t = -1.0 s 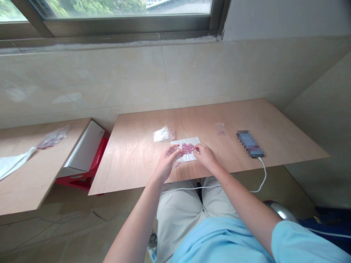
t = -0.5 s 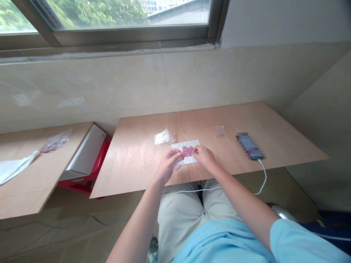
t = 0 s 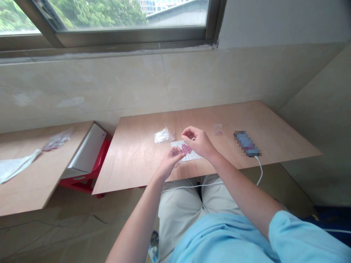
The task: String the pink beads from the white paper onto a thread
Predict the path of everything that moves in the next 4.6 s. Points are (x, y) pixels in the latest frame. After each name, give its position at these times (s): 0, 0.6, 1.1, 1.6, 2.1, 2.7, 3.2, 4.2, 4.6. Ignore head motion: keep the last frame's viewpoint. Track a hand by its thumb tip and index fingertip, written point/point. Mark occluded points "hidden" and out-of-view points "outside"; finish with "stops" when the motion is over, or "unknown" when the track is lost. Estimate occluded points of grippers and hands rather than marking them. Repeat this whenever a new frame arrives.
small clear zip bag: (176, 156) (178, 158) (180, 161) (179, 161) (173, 154) (173, 154) (175, 155) (206, 162) (202, 163)
left hand: (185, 154)/(183, 153) (182, 151)/(181, 151) (180, 150)/(180, 150) (179, 150)/(179, 151) (183, 154)/(178, 153) (183, 156)/(178, 153) (184, 156)/(181, 153) (196, 156)/(195, 155) (192, 158)/(192, 158)
right hand: (184, 138)/(182, 138) (189, 154)/(187, 154) (182, 164)/(181, 166) (183, 163)/(181, 165) (192, 153)/(193, 152) (189, 154)/(190, 154) (189, 140)/(187, 140) (205, 160)/(201, 162) (202, 164)/(198, 165)

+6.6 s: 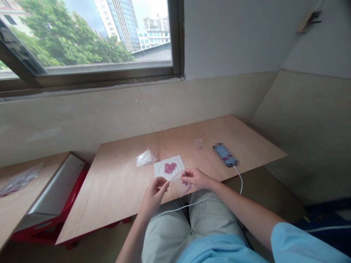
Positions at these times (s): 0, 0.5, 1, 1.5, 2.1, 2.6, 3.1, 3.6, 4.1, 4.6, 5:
small clear zip bag: (180, 183) (199, 144) stops
small clear zip bag: hidden hidden hidden (148, 154) (180, 182) (168, 181) (159, 180) (157, 181) stops
left hand: (169, 183)/(168, 185) (167, 182)/(166, 182) (149, 160)/(148, 155) (151, 158)/(149, 150) (185, 189)/(185, 180) (181, 199)/(182, 193) (163, 183)/(161, 180) (162, 180)/(160, 179) stops
right hand: (182, 179)/(183, 181) (201, 144)/(201, 141) (202, 165)/(200, 164) (198, 174)/(195, 174) (190, 195)/(181, 187) (179, 211)/(174, 203) (179, 183)/(175, 183) (169, 173)/(167, 172) (165, 175)/(165, 176) (162, 165)/(162, 167) (168, 164)/(168, 164)

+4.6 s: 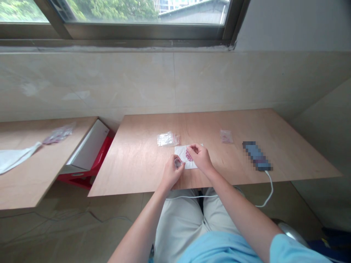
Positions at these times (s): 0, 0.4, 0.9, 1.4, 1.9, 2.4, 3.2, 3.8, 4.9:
left hand: (184, 163)/(181, 161) (183, 163)/(181, 161) (182, 164)/(180, 161) (182, 162)/(179, 161) (181, 162)/(179, 161) (181, 162)/(179, 161) (183, 162)/(180, 161) (176, 155)/(177, 155) (185, 162)/(183, 159)
right hand: (187, 149)/(185, 151) (190, 149)/(190, 149) (186, 147)/(187, 148) (192, 149)/(191, 149) (191, 149)/(187, 150) (189, 149)/(186, 151) (195, 140)/(194, 140) (196, 161)/(194, 160) (190, 158)/(188, 158)

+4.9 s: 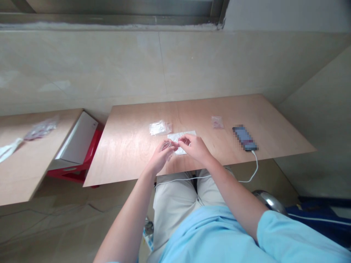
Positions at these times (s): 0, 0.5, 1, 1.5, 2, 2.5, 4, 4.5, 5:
right hand: (180, 143)/(178, 144) (178, 153)/(176, 155) (192, 145)/(190, 143) (188, 136)/(187, 136) (185, 145)/(182, 146) (193, 148)/(190, 144) (191, 137)/(190, 138) (191, 142)/(191, 142) (186, 128)/(184, 128)

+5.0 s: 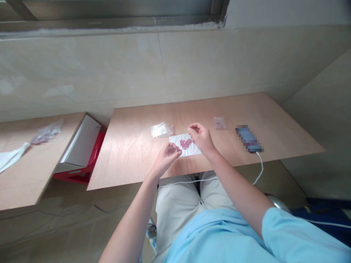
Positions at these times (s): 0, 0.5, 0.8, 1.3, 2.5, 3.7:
small clear zip bag: (172, 151) (171, 152) (186, 159) (196, 159) (196, 163) (199, 160)
left hand: (182, 152)/(177, 151) (179, 148)/(179, 149) (189, 149)/(197, 148) (196, 154)/(195, 153) (199, 165)/(201, 167) (196, 160)/(195, 163)
right hand: (188, 131)/(186, 131) (195, 146)/(194, 148) (201, 157)/(199, 156) (204, 160)/(202, 161) (203, 164)/(199, 166) (206, 158)/(203, 159)

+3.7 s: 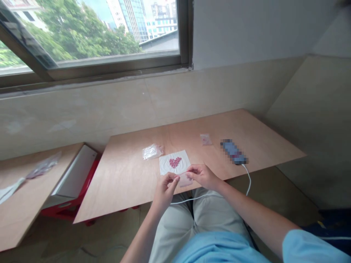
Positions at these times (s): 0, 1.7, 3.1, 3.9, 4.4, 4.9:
small clear zip bag: (185, 179) hidden (205, 140) stops
small clear zip bag: hidden (151, 149) (177, 182) (163, 171) stops
left hand: (178, 179)/(179, 182) (153, 151)/(152, 148) (179, 187)/(181, 182) (168, 170)/(166, 164) (167, 170)/(166, 169) (167, 170)/(164, 168)

